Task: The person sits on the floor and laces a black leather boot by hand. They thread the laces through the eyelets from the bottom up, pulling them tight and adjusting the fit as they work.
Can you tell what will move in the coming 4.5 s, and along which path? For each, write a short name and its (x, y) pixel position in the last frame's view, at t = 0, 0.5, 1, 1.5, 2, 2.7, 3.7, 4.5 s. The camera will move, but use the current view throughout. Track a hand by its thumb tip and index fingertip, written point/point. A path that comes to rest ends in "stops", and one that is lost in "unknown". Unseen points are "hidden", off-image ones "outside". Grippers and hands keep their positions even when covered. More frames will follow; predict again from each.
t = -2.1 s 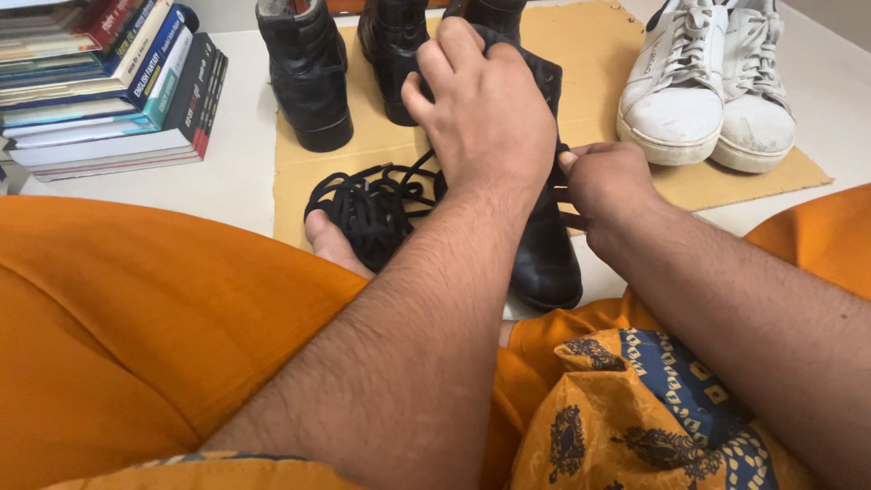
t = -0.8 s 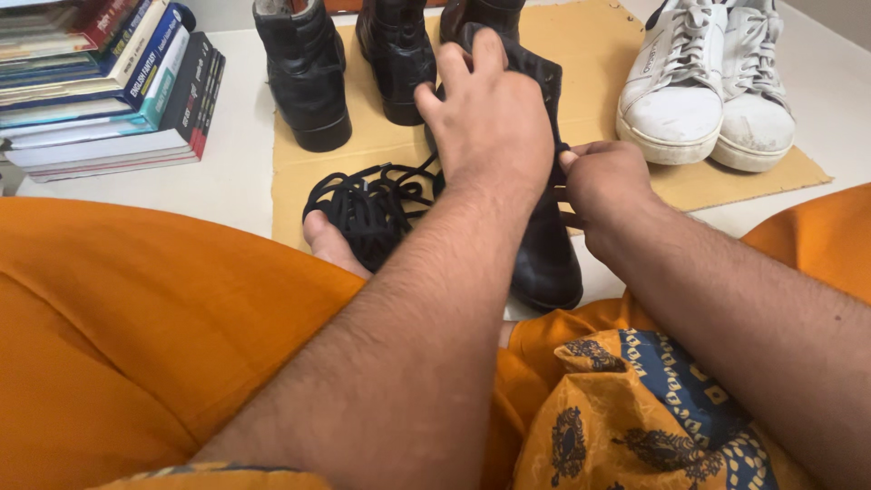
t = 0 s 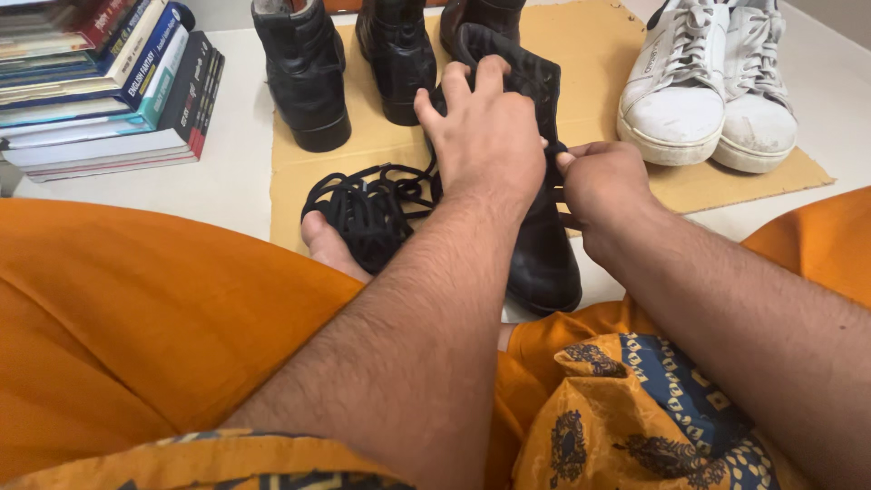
black leather ankle boot: (524, 186) (525, 186) (510, 182) (493, 181) (486, 179) (484, 179) (485, 182) (501, 176)
black bootlace: (559, 166) (556, 165) (550, 163) (512, 148) (495, 149) (523, 131) (549, 135) (549, 105)
left hand: (531, 142)/(518, 123) (507, 96)/(495, 70) (478, 96)/(433, 120) (445, 92)/(428, 120) (408, 99)/(412, 124) (412, 96)/(414, 121) (414, 97)/(412, 124) (421, 91)/(416, 118)
right hand: (558, 153)/(552, 161) (559, 153)/(550, 160) (551, 159)/(545, 165) (509, 157)/(508, 141) (488, 150)/(495, 140) (487, 147)/(498, 125) (515, 135)/(525, 115) (579, 94)/(586, 94)

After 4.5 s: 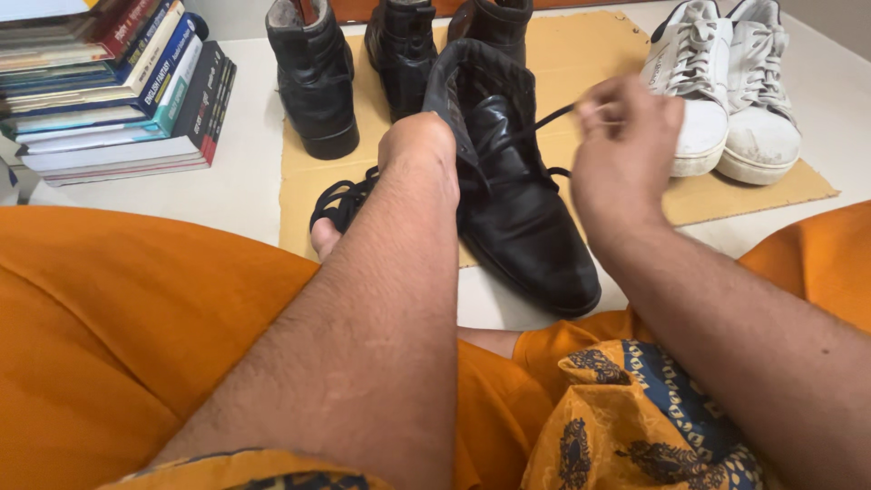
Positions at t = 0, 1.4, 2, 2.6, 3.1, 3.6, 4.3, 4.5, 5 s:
black bootlace: (555, 117) (551, 126) (523, 165) (550, 122) (532, 161) (538, 119) (614, 231) (611, 231) (598, 232)
left hand: (430, 102)/(425, 129) (432, 105)/(422, 133) (439, 103)/(426, 133) (439, 105)/(423, 135) (444, 108)/(427, 138) (447, 108)/(427, 139) (439, 114)/(412, 146) (493, 192)/(459, 196) (502, 199)/(451, 194)
right hand: (585, 107)/(592, 107) (608, 99)/(620, 100) (491, 167)/(502, 155) (611, 95)/(622, 99) (506, 165)/(513, 140) (564, 113)/(574, 116) (541, 151)/(535, 157) (527, 179)/(514, 170) (509, 185)/(486, 179)

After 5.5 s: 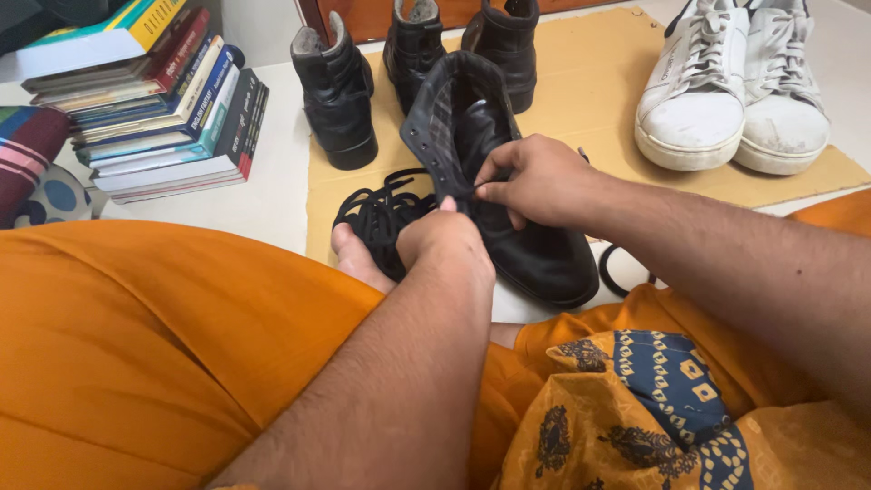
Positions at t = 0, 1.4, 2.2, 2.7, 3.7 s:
black bootlace: (607, 256) (600, 213) (609, 223) (612, 218) (594, 226)
left hand: (427, 208)/(449, 210) (435, 196)/(454, 229) (439, 199)/(454, 215) (441, 200)/(453, 213) (442, 199)/(454, 208)
right hand: (481, 195)/(481, 193) (511, 185)/(517, 189) (483, 195)/(488, 199) (489, 188)/(504, 181) (482, 189)/(496, 181)

